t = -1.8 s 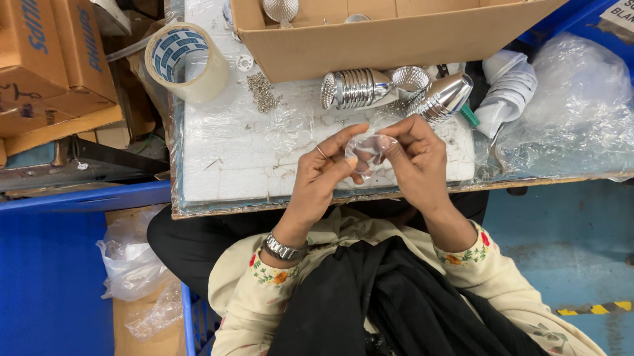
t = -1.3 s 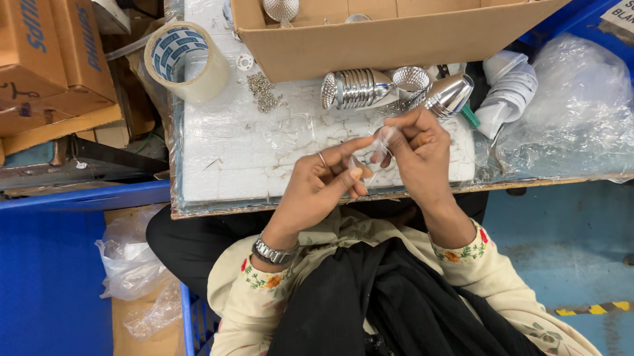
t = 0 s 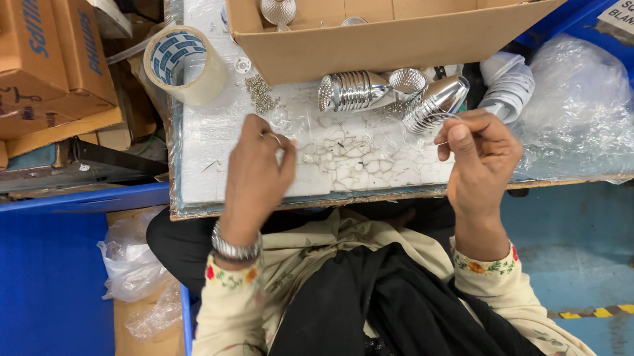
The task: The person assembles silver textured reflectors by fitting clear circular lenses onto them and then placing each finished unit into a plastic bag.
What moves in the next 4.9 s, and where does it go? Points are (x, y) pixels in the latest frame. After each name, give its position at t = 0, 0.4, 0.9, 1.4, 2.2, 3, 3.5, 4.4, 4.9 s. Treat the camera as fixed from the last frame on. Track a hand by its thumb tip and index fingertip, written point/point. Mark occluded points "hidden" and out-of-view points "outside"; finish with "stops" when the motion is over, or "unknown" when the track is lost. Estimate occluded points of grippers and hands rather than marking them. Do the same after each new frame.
clear circular lens: (442, 123) (449, 131) (429, 134) (398, 150) (401, 159) (396, 162) (387, 164) (395, 153) (395, 150)
silver textured reflector: (327, 93) (327, 93) (333, 112) (340, 159) (343, 173) (346, 178) (345, 177) (348, 171) (346, 171)
left hand: (292, 146)/(286, 149) (300, 121)/(301, 110) (315, 119)/(310, 121) (347, 179)/(327, 178) (351, 194)/(335, 165) (355, 201)/(340, 164) (355, 200)/(340, 160) (357, 199)/(342, 145) (357, 198)/(343, 143)
right hand: (458, 128)/(449, 135) (459, 131)/(455, 132) (442, 131)/(440, 129) (407, 142)/(404, 129) (402, 149)/(397, 135) (397, 151)/(386, 141) (397, 152)/(384, 144) (401, 147)/(385, 141) (399, 154)/(394, 131)

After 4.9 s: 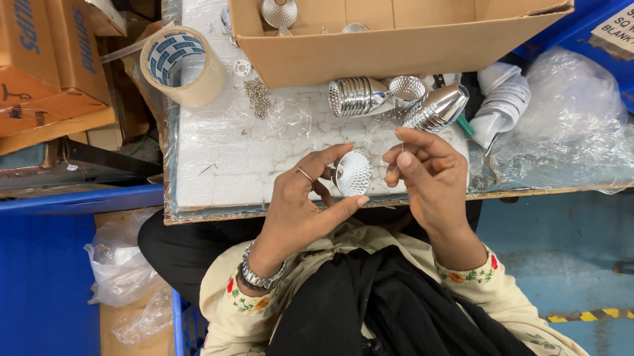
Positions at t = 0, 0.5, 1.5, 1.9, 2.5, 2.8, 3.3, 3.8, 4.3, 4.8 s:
clear circular lens: (400, 153) (392, 165) (392, 174) (392, 174) (393, 172) (393, 172) (394, 174) (420, 164) (416, 159) (413, 159)
silver textured reflector: (353, 173) (355, 171) (361, 173) stops
left hand: (363, 200)/(350, 144) (363, 197)/(349, 144) (370, 202)/(357, 145) (372, 203)/(360, 145) stops
right hand: (404, 157)/(400, 134) (394, 175)/(398, 145) (393, 174)/(397, 178) (390, 174)/(395, 177) (389, 172)/(394, 175) (389, 172)/(394, 175) (391, 174)/(393, 178) (426, 166)/(429, 159) (421, 161)/(421, 147) (419, 162)/(417, 141)

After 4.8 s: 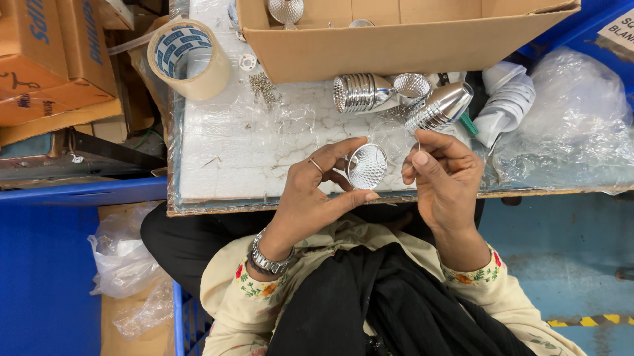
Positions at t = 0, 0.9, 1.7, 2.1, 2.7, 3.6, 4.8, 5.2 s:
clear circular lens: (415, 153) (380, 168) (371, 163) (377, 169) (389, 177) (390, 177) hidden hidden
silver textured reflector: (366, 166) (376, 168) (370, 163) (377, 170) (388, 178) (387, 178) hidden (395, 23)
thin clear plastic film: (296, 114) (296, 114) (296, 114) (296, 114) (296, 114) (296, 114) (296, 114) (283, 127)
left hand: (374, 196)/(365, 139) (372, 199)/(371, 137) (367, 167)/(375, 133) (371, 172)/(371, 143) (374, 182)/(385, 159) (385, 183)/(392, 160) (298, 147)/(313, 105) (297, 146)/(301, 140)
right hand: (420, 156)/(419, 136) (390, 177)/(395, 179) (378, 181)/(385, 168) (383, 176)/(373, 141) (399, 177)/(375, 153) (400, 182)/(387, 153) unknown

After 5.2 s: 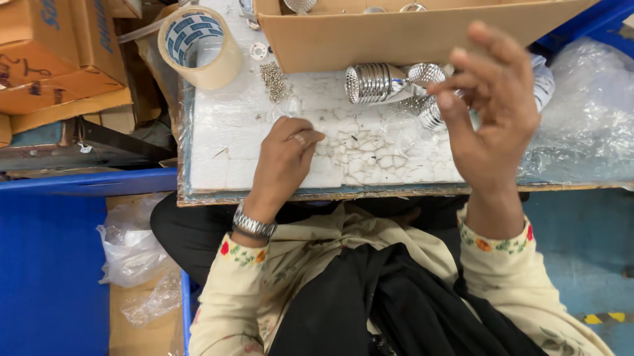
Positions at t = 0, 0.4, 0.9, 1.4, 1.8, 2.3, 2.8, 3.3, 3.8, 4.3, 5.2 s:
clear circular lens: hidden (414, 141) (414, 141) (414, 141) (414, 141) (393, 146) (403, 156) (377, 149) (392, 158) (380, 158) (378, 160)
thin clear plastic film: (305, 121) (160, 123) hidden hidden hidden hidden hidden hidden hidden hidden hidden
thin clear plastic film: hidden hidden hidden hidden hidden hidden hidden (379, 148) (394, 159) (386, 155) (383, 156)
left hand: (314, 140)/(319, 135) (167, 126)/(163, 124) (203, 101)/(194, 98) (216, 113)/(213, 106) (146, 167)/(144, 160) (388, 163)/(388, 138) (401, 174)/(398, 128) (387, 167)/(380, 131) (400, 178)/(401, 135) (396, 181)/(393, 134) (376, 180)/(378, 138)
right hand: (442, 85)/(456, 52) (369, 176)/(359, 165) (341, 191)/(333, 182) (340, 172)/(334, 164) (422, 160)/(426, 143) (401, 155)/(407, 133) (417, 150)/(425, 144) (395, 157)/(392, 155) (404, 151)/(399, 153) (396, 167)/(393, 163) (400, 164)/(398, 140)

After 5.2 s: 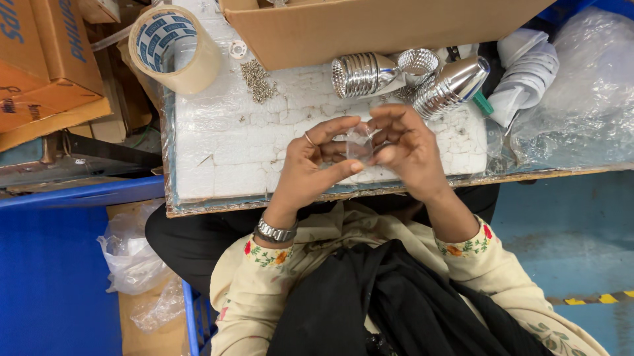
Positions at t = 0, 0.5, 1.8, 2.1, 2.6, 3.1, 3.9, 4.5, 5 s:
clear circular lens: (361, 143) (355, 143) (352, 144) (355, 147) (199, 150) (311, 168) (391, 151) (378, 162) (377, 155)
thin clear plastic film: (363, 138) (358, 142) (377, 144) (365, 140) (335, 133) (309, 153) hidden hidden hidden
left hand: (358, 165)/(356, 120) (364, 162)/(362, 123) (359, 152)/(363, 119) (365, 164)/(354, 122) (182, 160)/(202, 144) (296, 186)/(314, 179) (243, 179)/(243, 175) (168, 108)/(163, 89) (212, 116)/(208, 100)
right hand: (382, 145)/(377, 121) (366, 151)/(367, 130) (383, 135)/(378, 141) (370, 139)/(370, 143) (354, 125)/(356, 128) (319, 166)/(309, 148) (386, 160)/(387, 137) (386, 162)/(388, 155) (401, 158)/(388, 147)

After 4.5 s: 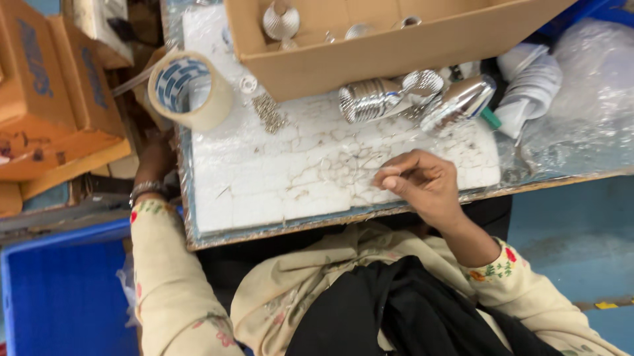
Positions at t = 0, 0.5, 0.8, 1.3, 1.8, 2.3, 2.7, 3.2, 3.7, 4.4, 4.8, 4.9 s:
clear circular lens: (381, 179) (391, 173) (449, 195) (492, 206) (467, 203) (464, 199) (466, 199) (467, 212) (444, 213) (434, 208) (446, 211) (452, 224)
silver textured reflector: (348, 104) (348, 104) (370, 93) (410, 73) (395, 205) (403, 204) (404, 200) (412, 201) (417, 202) (417, 199) (425, 202) (427, 214)
left hand: (175, 136)/(169, 118) (222, 149)/(218, 134) (413, 83)/(409, 73) (429, 84)/(417, 82) (420, 234)/(407, 201) (431, 239)/(419, 179) (431, 237)/(421, 179) (436, 240)/(425, 180) (434, 240)/(425, 181) (427, 217)/(428, 179) (439, 222)/(443, 187) (443, 230)/(452, 198)
right hand: (390, 181)/(391, 174) (404, 177)/(391, 167) (459, 204)/(461, 203) (509, 210)/(511, 215) (498, 193)/(491, 199) (487, 194)/(485, 194) (476, 207)/(486, 202) (459, 214)/(482, 220) (447, 220)/(467, 228) (436, 222)/(439, 220) (457, 220)/(431, 183) (458, 229)/(441, 191)

